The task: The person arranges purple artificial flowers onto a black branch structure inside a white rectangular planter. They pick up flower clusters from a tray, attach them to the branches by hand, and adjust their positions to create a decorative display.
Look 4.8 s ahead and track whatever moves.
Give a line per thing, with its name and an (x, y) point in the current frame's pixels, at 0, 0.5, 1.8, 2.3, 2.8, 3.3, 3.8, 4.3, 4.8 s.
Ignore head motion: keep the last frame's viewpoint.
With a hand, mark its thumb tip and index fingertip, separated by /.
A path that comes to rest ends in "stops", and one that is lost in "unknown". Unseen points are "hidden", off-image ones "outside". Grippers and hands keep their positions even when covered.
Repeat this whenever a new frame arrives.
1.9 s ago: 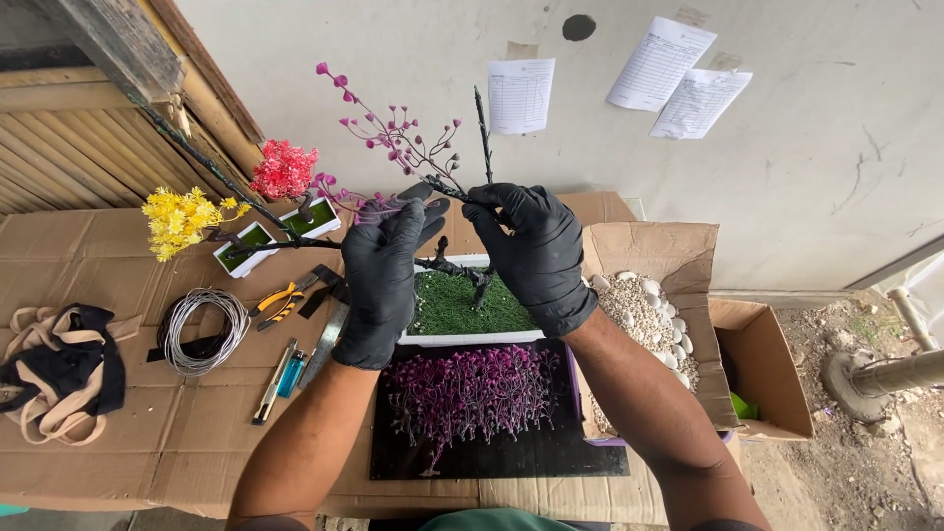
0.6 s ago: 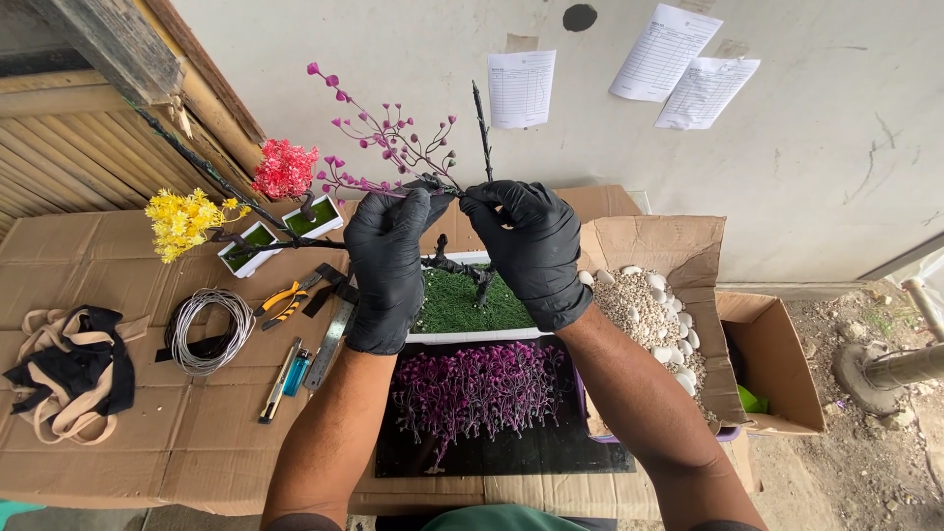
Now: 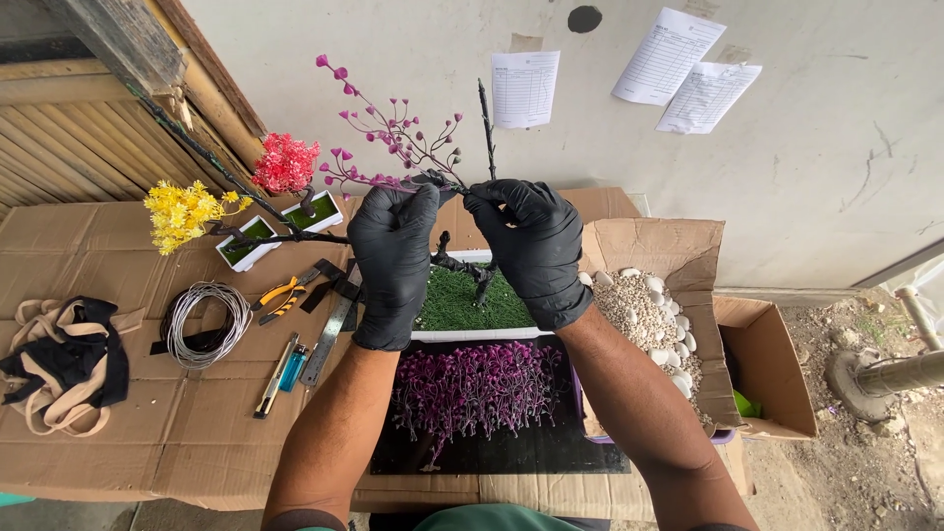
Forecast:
purple flower sprig: (363, 176) (370, 198) (376, 188) (375, 202) (392, 201) (414, 186) (414, 196) stops
left hand: (441, 190)/(428, 179) (444, 207)/(426, 181) (465, 186)/(437, 184) (457, 188)/(429, 181) (456, 199)/(428, 182) (456, 199)/(471, 202) (453, 206)/(456, 194) (449, 201)/(451, 175) (434, 205)/(453, 197)
right hand: (466, 197)/(482, 194) (472, 195)/(483, 202) (473, 194)/(477, 187) (466, 198)/(475, 191) (450, 192)/(450, 179) stops

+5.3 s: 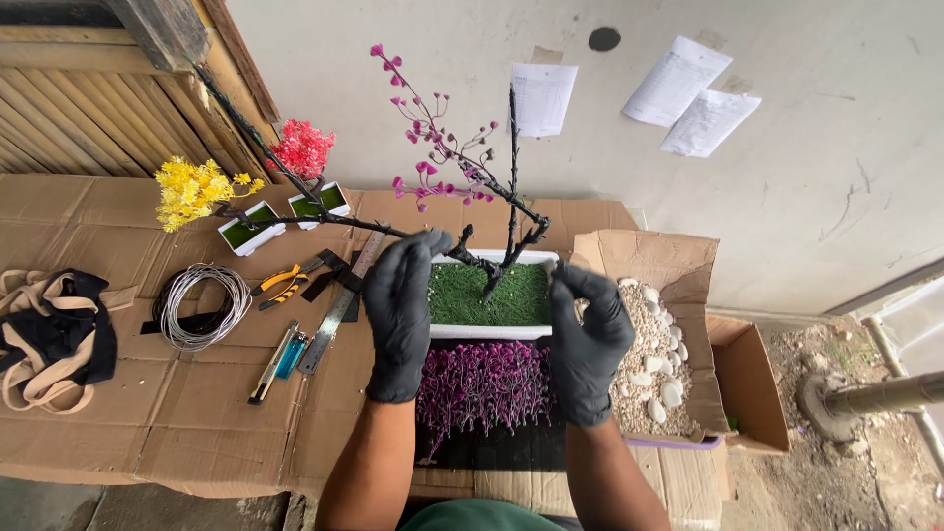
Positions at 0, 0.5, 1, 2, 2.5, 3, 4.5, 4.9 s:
purple flower sprig: hidden (441, 410) (440, 416) (452, 389) (511, 342) (539, 334) (468, 269) (498, 254)
left hand: (426, 248)/(438, 230) (386, 401)/(393, 379) (433, 451)/(415, 444) (437, 426)/(449, 425) (501, 396)/(505, 385) (504, 377)/(507, 372) (521, 298)/(520, 308) (536, 299)/(534, 293)
right hand: (547, 275)/(554, 264) (507, 429)/(508, 422) (466, 439)/(464, 425) (475, 431)/(470, 415) (486, 368)/(494, 378) (503, 353)/(504, 363) (523, 320)/(529, 319) (543, 313)/(547, 315)

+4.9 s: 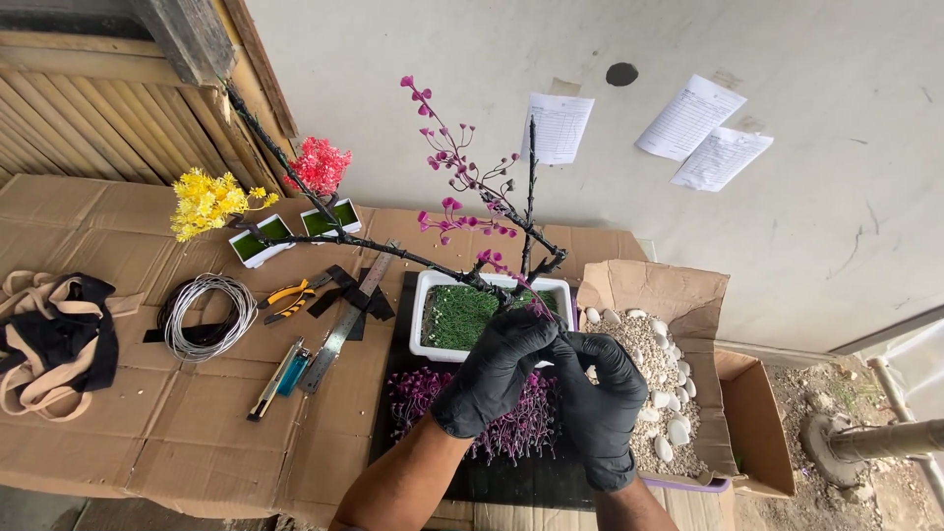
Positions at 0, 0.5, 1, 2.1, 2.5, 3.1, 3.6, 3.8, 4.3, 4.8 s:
purple flower sprig: (513, 280) (507, 249) (555, 315) (561, 364) (572, 306) (545, 253) (533, 258) (533, 256) (535, 273) (507, 274)
left hand: (551, 328)/(549, 322) (535, 281)/(546, 295) (553, 355)/(550, 343) (506, 349)/(507, 345) (505, 296)/(499, 282) (493, 262)/(482, 247) (491, 261)/(484, 248) (494, 261)/(488, 250) (492, 260)/(485, 246) (492, 260)/(480, 240)
right hand: (557, 343)/(561, 345) (561, 336)/(563, 336) (555, 358)/(564, 349) (506, 354)/(522, 336) (514, 286)/(518, 282) (507, 245)/(511, 254) (495, 229)/(507, 224) (494, 238)/(509, 228) (493, 245)/(505, 245) (498, 256)/(496, 246)

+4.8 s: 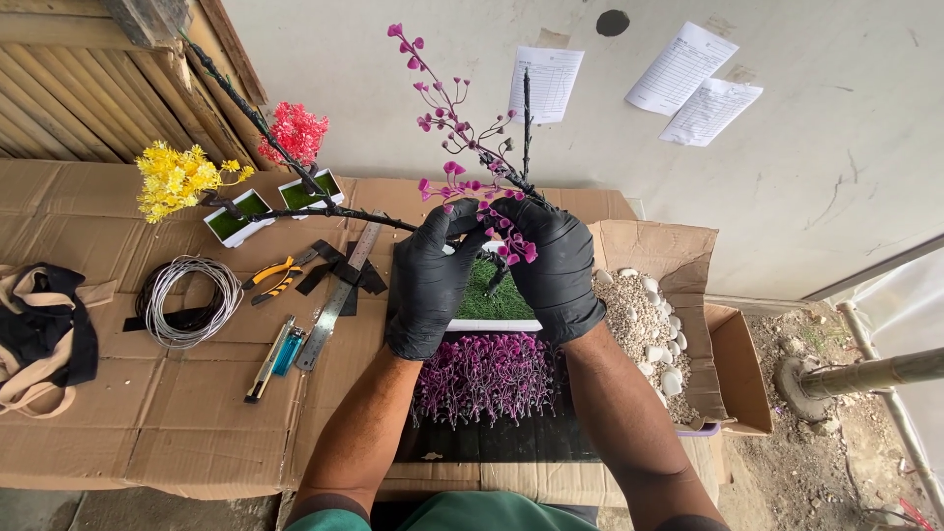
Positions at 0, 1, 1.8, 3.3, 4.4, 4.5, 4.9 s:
purple flower sprig: (507, 239) (487, 235) (516, 243) (503, 242) stops
left hand: (491, 225)/(480, 205) (481, 229)/(473, 211) (484, 223)/(478, 209) (438, 322)/(428, 315) (423, 415)/(409, 429) (425, 413)/(413, 427) (410, 421)/(413, 426)
right hand: (498, 220)/(495, 210) (482, 235)/(497, 218) (489, 227)/(496, 230) (492, 372)/(494, 371) (458, 416)/(453, 389) (455, 412)/(448, 385) (447, 420)/(445, 396)

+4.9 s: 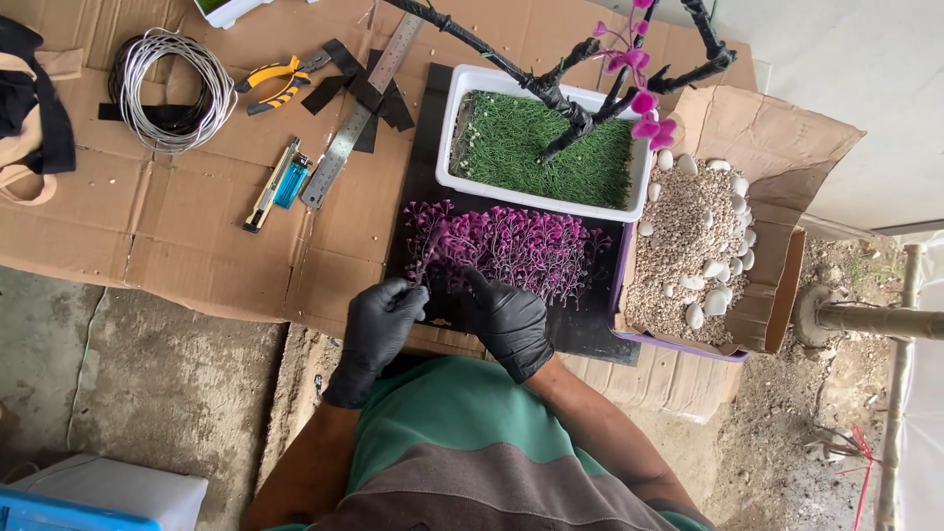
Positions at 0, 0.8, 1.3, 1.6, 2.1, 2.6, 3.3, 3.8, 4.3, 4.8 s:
purple flower sprig: (428, 239) (436, 206) (473, 195) (468, 183) (457, 163) (438, 2) outside outside outside outside
left hand: (423, 289)/(425, 293) (489, 256)/(488, 240) (510, 256)/(522, 245) (508, 239)/(503, 234) (520, 229)/(520, 226) (526, 84)/(531, 96) (564, 36)/(558, 20) (555, 30)/(555, 22) (556, 46)/(552, 36) (565, 33)/(562, 24)
right hand: (463, 296)/(466, 271) (485, 258)/(483, 269) (510, 260)/(513, 246) (517, 247)/(519, 231) (521, 236)/(521, 226) (559, 196)/(558, 190) (563, 91)/(594, 53) (564, 89)/(583, 53) (567, 92)/(583, 52) (565, 88)/(591, 52)

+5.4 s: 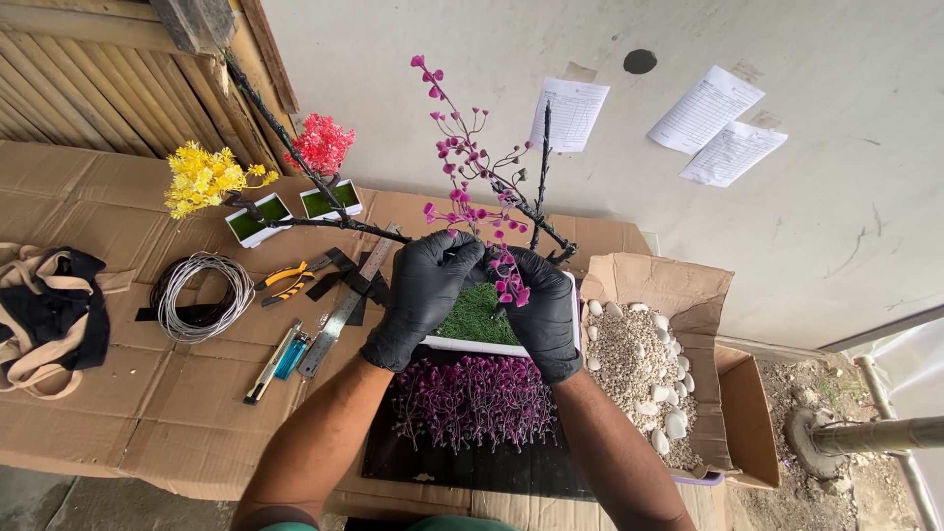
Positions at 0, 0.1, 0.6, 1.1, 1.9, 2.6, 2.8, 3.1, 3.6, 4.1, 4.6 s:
left hand: (486, 249)/(481, 246) (489, 250)/(483, 247) (490, 251)/(483, 249) (496, 256)/(482, 248) (490, 258)/(484, 251) (491, 254)/(482, 248) (486, 258)/(479, 249) (443, 313)/(436, 299) (411, 447)/(405, 435) (434, 437)/(412, 453) (423, 431)/(414, 433)
right hand: (487, 277)/(501, 246) (492, 273)/(502, 242) (505, 268)/(507, 250) (506, 266)/(503, 249) (505, 266)/(506, 248) (485, 277)/(498, 254) (489, 281)/(503, 265) (513, 357)/(511, 351) (501, 473)/(515, 509) (477, 468)/(473, 459) (476, 451)/(471, 441)

